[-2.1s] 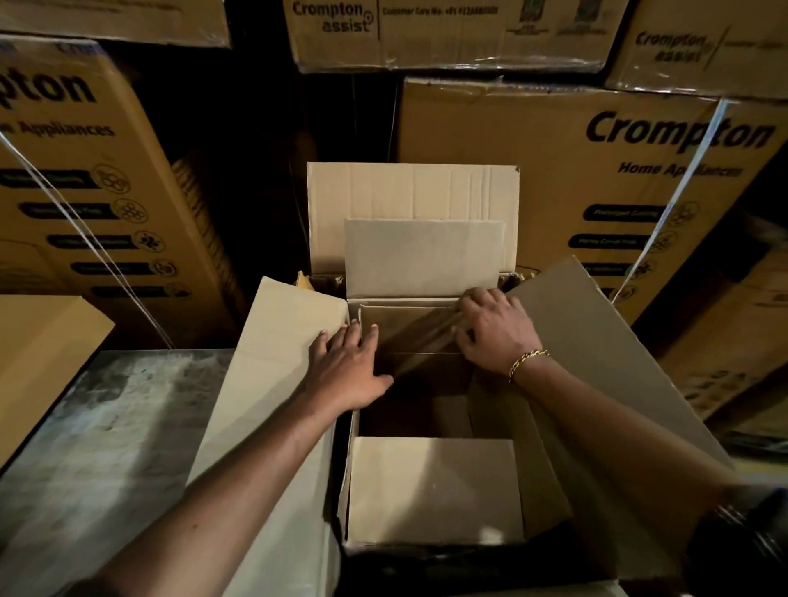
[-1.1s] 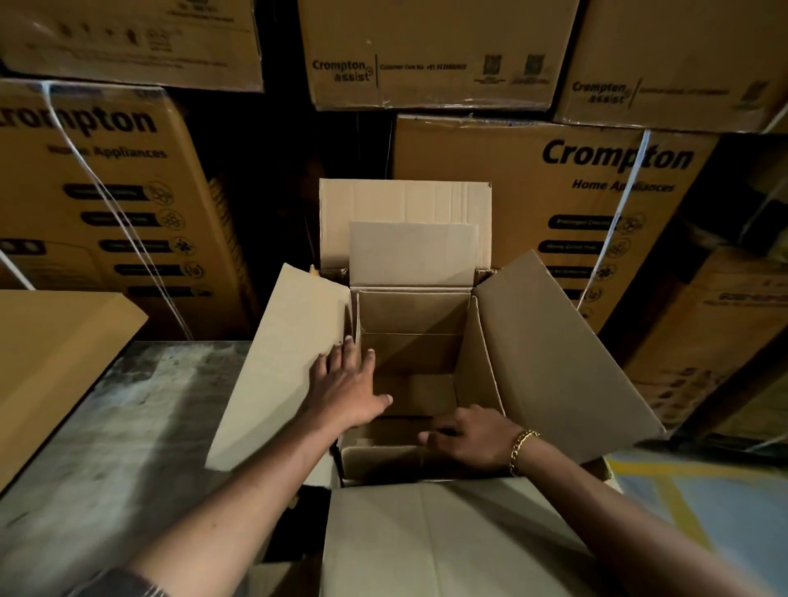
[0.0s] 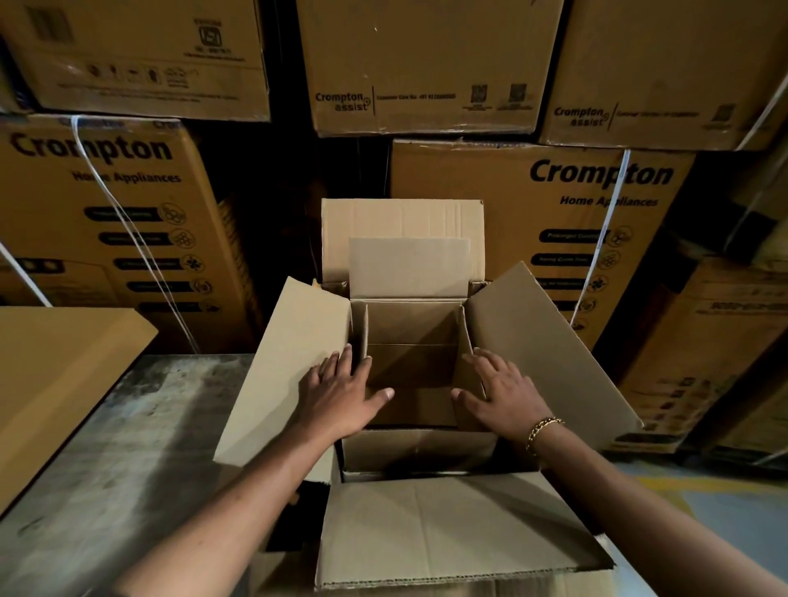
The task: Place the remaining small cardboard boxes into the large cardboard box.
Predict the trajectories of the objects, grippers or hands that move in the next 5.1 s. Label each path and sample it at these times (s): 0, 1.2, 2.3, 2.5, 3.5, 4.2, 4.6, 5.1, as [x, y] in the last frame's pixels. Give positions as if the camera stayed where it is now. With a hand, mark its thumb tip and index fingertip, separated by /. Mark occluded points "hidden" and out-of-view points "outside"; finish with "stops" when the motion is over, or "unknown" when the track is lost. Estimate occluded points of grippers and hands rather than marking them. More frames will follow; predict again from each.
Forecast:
small yellow cardboard box with white labels: hidden outside outside outside outside outside outside [302, 224]
small plain brown cardboard box: [416, 388] hidden hidden hidden hidden hidden [416, 440] [416, 440]
left hand: [391, 384]/[368, 350] outside outside outside outside outside outside/[21, 199] [291, 218]/[308, 193]
right hand: [455, 388]/[463, 353] outside outside outside outside outside outside/[131, 266] [401, 257]/[504, 221]

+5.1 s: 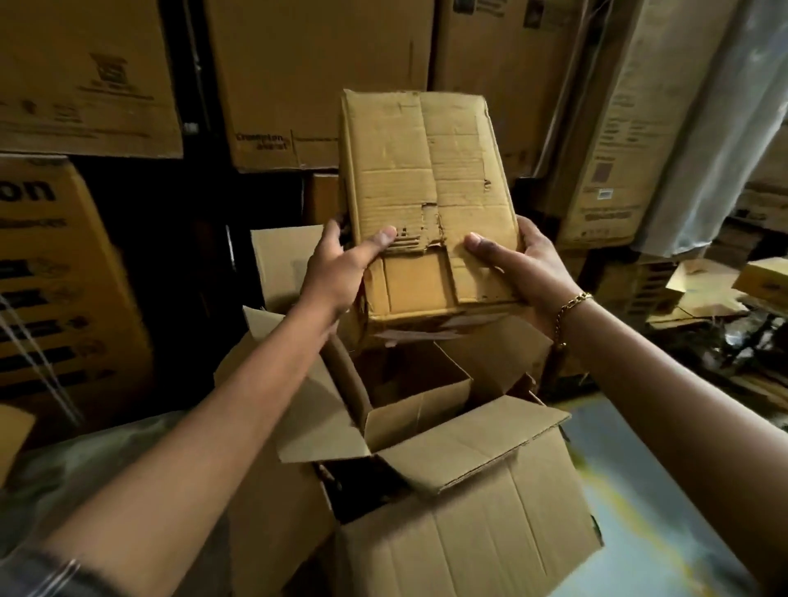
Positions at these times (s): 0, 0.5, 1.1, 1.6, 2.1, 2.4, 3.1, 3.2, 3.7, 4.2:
small yellow cardboard box with white labels: [431, 222] [440, 257] [438, 273] [462, 285] [458, 301] [456, 306] [414, 328] [411, 334] [401, 346] [421, 340]
left hand: [395, 223]/[351, 213] [387, 232]/[362, 236] [396, 250]/[364, 254] [445, 260]/[397, 262] [457, 268]/[408, 267] [448, 283]/[403, 284] [401, 334]/[352, 324] [394, 357]/[352, 338] [402, 397]/[371, 373] [405, 385]/[370, 357]
right hand: [466, 239]/[492, 218] [449, 224]/[453, 230] [452, 254]/[451, 257] [499, 275]/[482, 280] [507, 295]/[487, 309] [502, 299]/[485, 307] [423, 312]/[429, 313] [413, 328]/[420, 315] [407, 385]/[416, 351] [423, 352]/[424, 339]

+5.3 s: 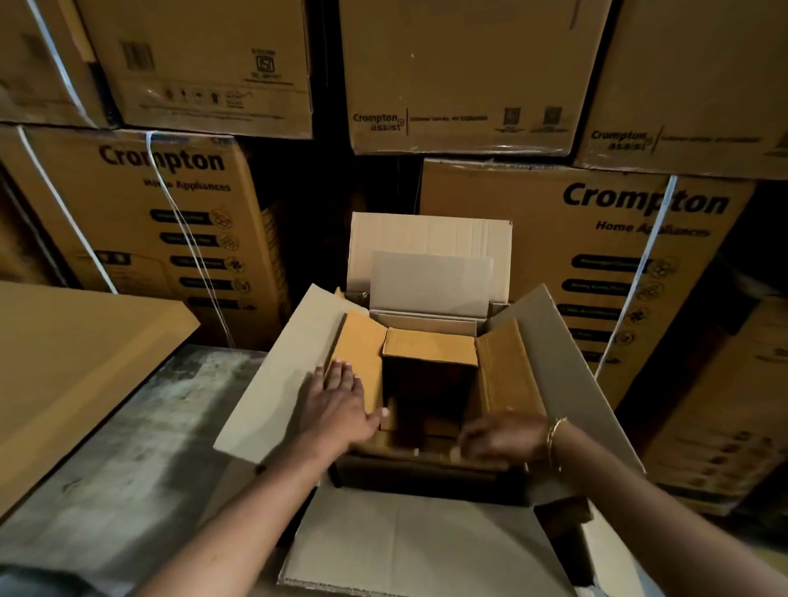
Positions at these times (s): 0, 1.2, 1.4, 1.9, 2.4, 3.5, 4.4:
small yellow cardboard box with white labels: [428, 396] [433, 387] [430, 393] [431, 392] [422, 399] [415, 409] [430, 383]
left hand: [386, 403]/[358, 369] [402, 342]/[402, 294] [391, 352]/[398, 308] [404, 359]/[398, 309] [420, 356]/[420, 309] [416, 366]/[424, 316] [381, 391]/[368, 346]
right hand: [449, 447]/[459, 453] [441, 343]/[450, 305] [435, 349]/[446, 316] [430, 380]/[441, 328] [389, 438]/[402, 458] [384, 464]/[411, 480] [488, 398]/[489, 358]

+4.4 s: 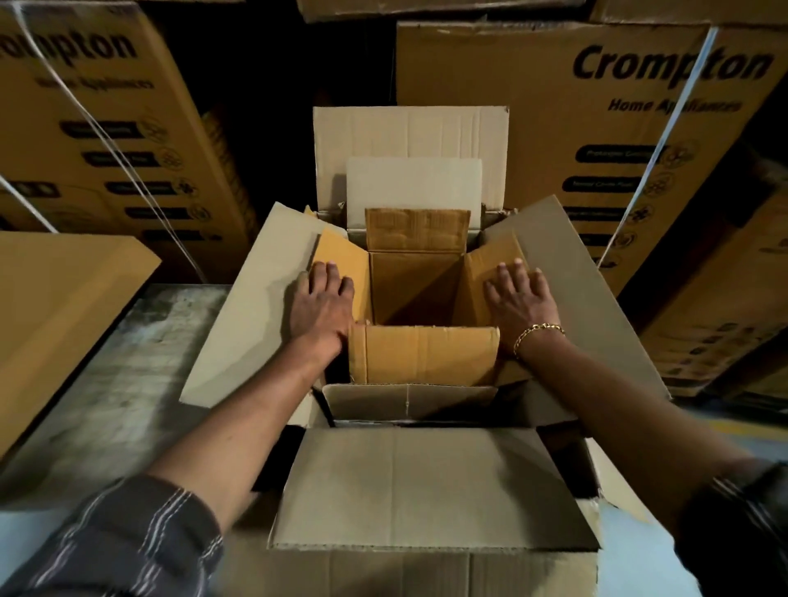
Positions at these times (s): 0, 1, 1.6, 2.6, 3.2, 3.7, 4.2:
small yellow cardboard box with white labels: [421, 308] [418, 333] [417, 328] [415, 312] [425, 311] [423, 312] [417, 303]
left hand: [367, 320]/[348, 273] [410, 402]/[408, 394] [409, 396]/[402, 385] [367, 318]/[343, 272] [402, 259]/[387, 216] [402, 270]/[390, 219] [416, 332]/[400, 297]
right hand: [485, 319]/[485, 275] [407, 396]/[420, 406] [409, 381]/[427, 390] [460, 319]/[482, 274] [427, 251]/[438, 217] [423, 260]/[433, 229] [424, 355]/[432, 366]

